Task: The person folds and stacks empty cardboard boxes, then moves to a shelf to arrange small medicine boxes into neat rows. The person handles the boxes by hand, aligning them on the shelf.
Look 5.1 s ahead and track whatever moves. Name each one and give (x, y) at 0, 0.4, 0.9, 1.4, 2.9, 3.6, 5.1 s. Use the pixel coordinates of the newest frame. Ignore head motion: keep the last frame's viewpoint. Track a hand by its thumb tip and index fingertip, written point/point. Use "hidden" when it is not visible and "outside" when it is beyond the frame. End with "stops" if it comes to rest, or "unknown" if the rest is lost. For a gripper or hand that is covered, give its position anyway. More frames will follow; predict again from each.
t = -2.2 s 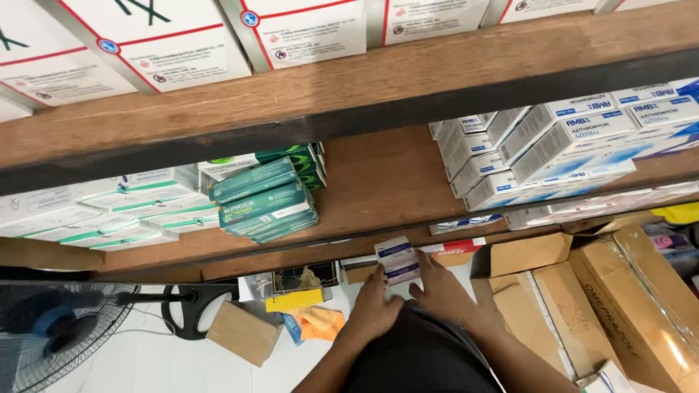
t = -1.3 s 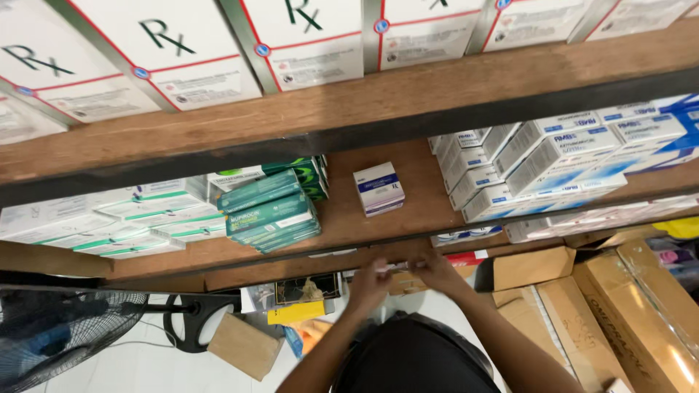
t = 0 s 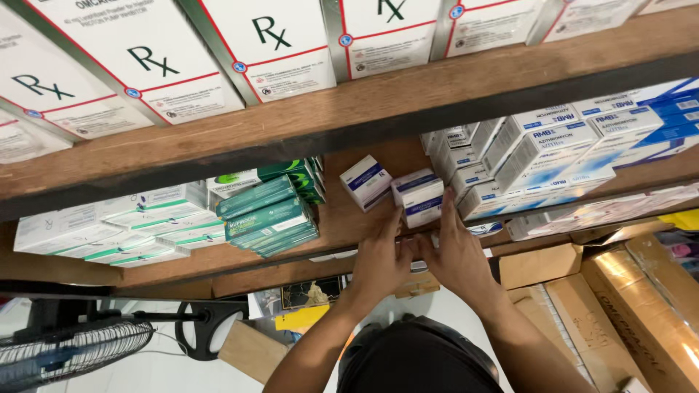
stack of white and purple medicine boxes: (366, 181) (372, 174) (372, 188) (362, 188) (362, 188) (361, 181) (349, 120)
stack of white and purple medicine boxes: (418, 198) (411, 192) (408, 173) (403, 169) (403, 169) (400, 155) (387, 90)
stack of white and purple medicine boxes: hidden hidden hidden hidden (414, 202) (406, 180) (388, 126)
left hand: (403, 241)/(398, 203) (382, 195)/(365, 163) (362, 205)/(377, 170) (386, 267)/(384, 255) (410, 239)/(390, 203) (376, 222)/(369, 180) (392, 268)/(388, 251)
right hand: (418, 236)/(452, 188) (411, 231)/(421, 183) (429, 198)/(410, 172) (415, 286)/(407, 279) (429, 219)/(441, 189) (398, 217)/(395, 172) (421, 272)/(421, 250)

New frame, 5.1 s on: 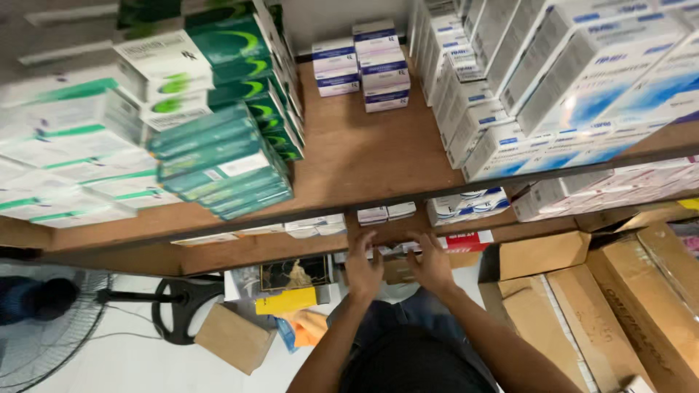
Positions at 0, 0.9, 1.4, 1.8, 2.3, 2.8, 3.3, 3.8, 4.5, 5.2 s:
bunch of white and purple medicine boxes: (387, 213) (380, 216) (384, 246) (359, 133) (341, 93) (353, 90) (357, 92) (343, 94) (328, 117) (328, 117)
left hand: (377, 244)/(373, 226) (382, 227)/(355, 214) (382, 257)/(344, 231) (350, 158)/(305, 127) (330, 131)/(312, 90) (325, 99)/(314, 57) (332, 71)/(330, 52) (329, 115)/(309, 94) (374, 236)/(370, 215) (367, 185)/(367, 174)
right hand: (409, 249)/(410, 225) (391, 228)/(412, 191) (398, 265)/(412, 210) (391, 184)/(409, 116) (390, 146)/(376, 89) (391, 139)/(373, 76) (391, 141)/(367, 78) (372, 144)/(349, 89) (400, 241)/(391, 222) (383, 183)/(391, 159)

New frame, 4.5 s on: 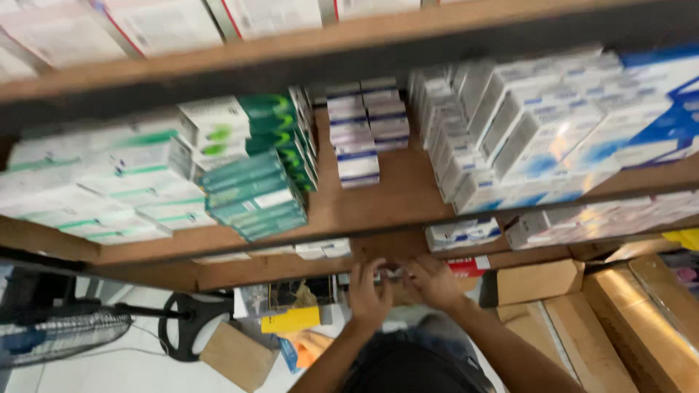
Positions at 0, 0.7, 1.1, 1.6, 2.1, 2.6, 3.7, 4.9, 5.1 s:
bunch of white and purple medicine boxes: hidden (384, 224) (388, 254) (386, 260) (380, 213) (370, 206) (367, 165) (376, 177) (376, 177)
left hand: (383, 269)/(380, 251) (377, 223)/(378, 213) (390, 278)/(358, 256) (378, 307)/(336, 280) (371, 245)/(346, 202) (364, 243)/(342, 200) (349, 111)/(349, 95) (386, 233)/(380, 222) (386, 213)/(378, 204)
right hand: (405, 275)/(398, 258) (391, 223)/(399, 202) (401, 262)/(413, 230) (414, 292)/(441, 245) (411, 237)/(407, 198) (395, 205)/(397, 167) (372, 105)/(378, 85) (392, 228)/(394, 214) (387, 218)/(391, 205)

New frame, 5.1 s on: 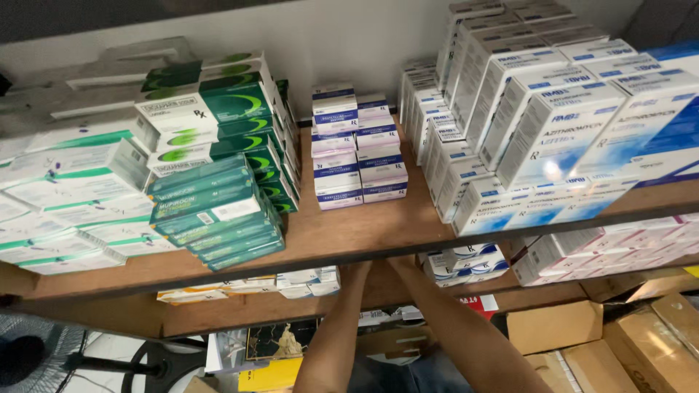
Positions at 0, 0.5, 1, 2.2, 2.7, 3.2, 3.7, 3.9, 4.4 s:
bunch of white and purple medicine boxes: hidden hidden hidden (354, 221) (354, 198) (347, 167) (347, 167) (347, 167) (347, 194)
left hand: (372, 229)/(363, 220) (369, 218)/(358, 207) (369, 257)/(348, 248) (343, 252)/(299, 214) (370, 207)/(307, 161) (339, 25)/(328, 12) (318, 29)/(306, 19) (313, 35)/(302, 28) (325, 166)/(298, 118)
right hand: (374, 234)/(378, 221) (374, 224)/(378, 209) (374, 264)/(380, 243) (375, 285)/(391, 191) (377, 237)/(377, 159) (363, 29)/(362, 3) (346, 22)/(355, 11) (345, 24)/(354, 16) (364, 144)/(354, 112)

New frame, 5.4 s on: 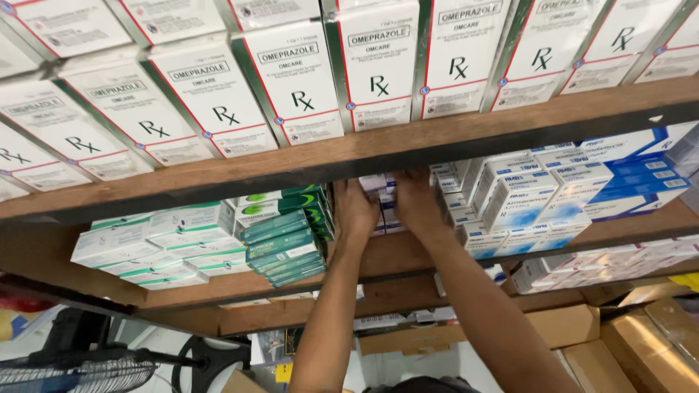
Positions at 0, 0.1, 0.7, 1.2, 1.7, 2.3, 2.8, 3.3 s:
left hand: (374, 197)/(352, 167) (372, 195)/(352, 164) (374, 176)/(374, 163) (379, 180)/(375, 169) (414, 337)/(407, 314) (407, 289)/(399, 278) (388, 313)/(384, 282) (368, 331)/(366, 280)
right hand: (402, 194)/(392, 170) (404, 194)/(390, 166) (381, 166)/(387, 150) (382, 178)/(385, 161) (415, 339)/(405, 324) (408, 287)/(409, 270) (410, 296)/(404, 277) (420, 320)/(408, 272)

